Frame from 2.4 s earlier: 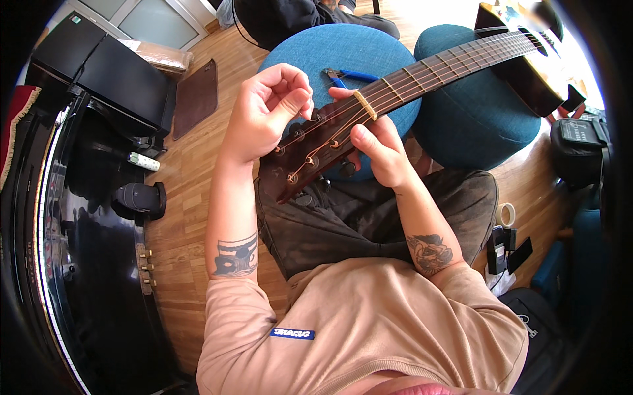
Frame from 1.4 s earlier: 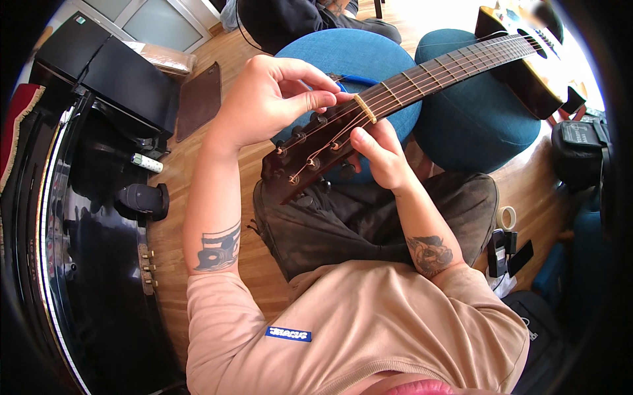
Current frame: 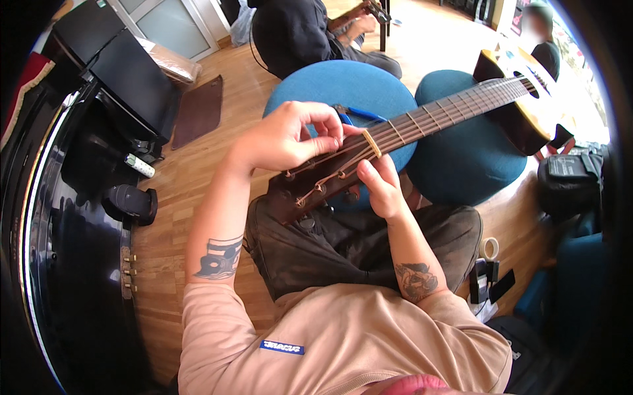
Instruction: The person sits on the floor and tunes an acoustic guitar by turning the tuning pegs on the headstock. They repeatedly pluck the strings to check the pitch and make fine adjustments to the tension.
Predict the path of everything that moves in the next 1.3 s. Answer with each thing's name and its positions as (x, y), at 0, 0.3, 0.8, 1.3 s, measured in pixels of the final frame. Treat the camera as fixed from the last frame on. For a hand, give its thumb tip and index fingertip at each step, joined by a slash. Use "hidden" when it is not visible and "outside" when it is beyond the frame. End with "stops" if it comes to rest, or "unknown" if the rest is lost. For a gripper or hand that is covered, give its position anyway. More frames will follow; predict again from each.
left hand: (339, 148)/(339, 147) (334, 156)/(338, 151) (351, 134)/(342, 136) (342, 124)/(339, 122)

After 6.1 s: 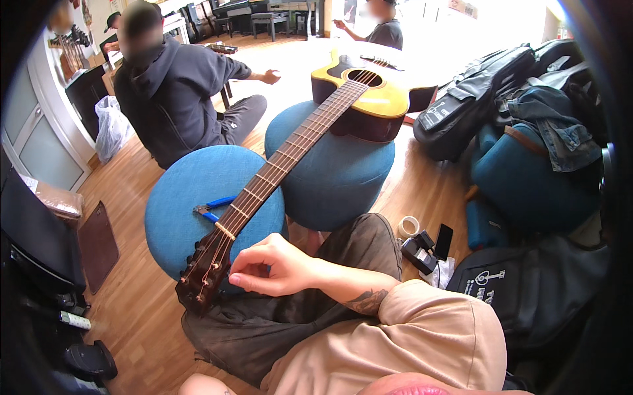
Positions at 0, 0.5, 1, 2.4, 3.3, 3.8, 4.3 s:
acoustic guitar: (316, 125) (316, 125) (316, 125) (316, 125) (324, 136) (328, 142) (327, 143)
black tuning peg: (191, 260) (191, 260) (191, 260) (191, 260) (202, 269) (215, 290) (217, 287)
right hand: (236, 282)/(239, 280) (237, 279)/(241, 278) (239, 272)/(235, 262) (344, 347)/(358, 294) (238, 284)/(234, 224) (244, 286)/(237, 261) (244, 284)/(240, 270)

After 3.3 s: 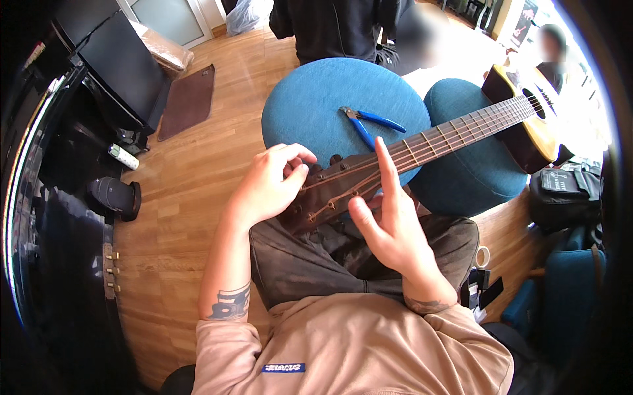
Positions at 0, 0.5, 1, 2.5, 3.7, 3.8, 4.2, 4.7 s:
black tuning peg: (315, 169) (321, 197) (323, 194) (319, 186) stops
left hand: (303, 167)/(309, 161) (324, 197)/(329, 198) (322, 197)/(326, 199) (311, 184)/(319, 182) (312, 178)/(315, 177) (319, 179)/(320, 181) (312, 179)/(319, 180) (313, 186)/(317, 187)
right hand: (353, 205)/(381, 146) (360, 210)/(371, 183) (358, 208)/(365, 193) (350, 202)/(359, 189) stops

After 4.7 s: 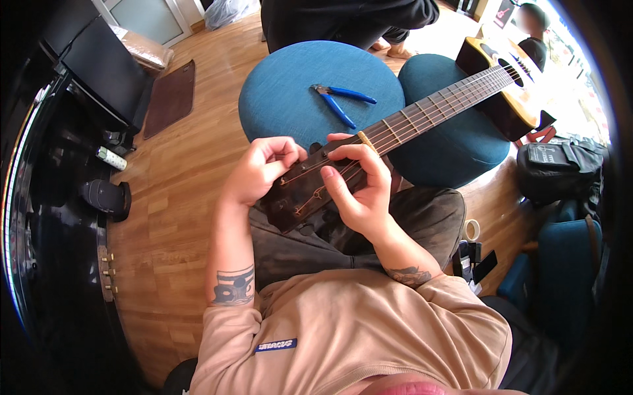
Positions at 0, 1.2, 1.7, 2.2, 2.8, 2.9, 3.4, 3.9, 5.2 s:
acoustic guitar: (457, 97) (468, 92) (470, 93) stops
left hand: (292, 161)/(296, 161) (297, 154)/(307, 155) (291, 152)/(298, 154) (286, 158)/(290, 161) (280, 163)/(282, 163) (280, 160)/(290, 154) stops

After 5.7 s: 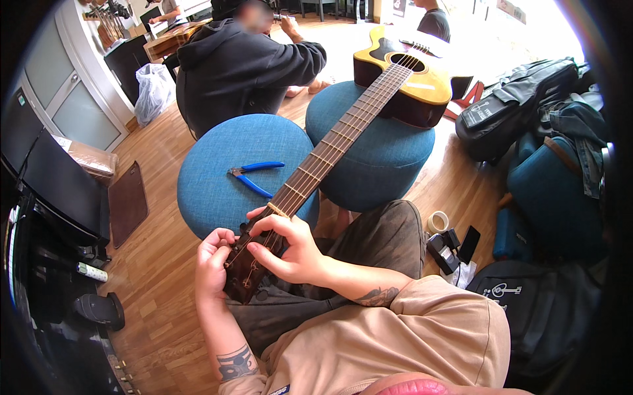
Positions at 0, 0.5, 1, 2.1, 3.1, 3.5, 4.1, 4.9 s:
acoustic guitar: (365, 110) (353, 126) (349, 125) (361, 114) (364, 109) (363, 111) (364, 109) (368, 106)
left hand: (228, 244)/(233, 239) (234, 242)/(239, 233) (233, 239)/(241, 236) (228, 244)/(235, 237) (232, 241)/(236, 235) (227, 247)/(226, 249) (230, 243)/(234, 240) (228, 242)/(233, 237)

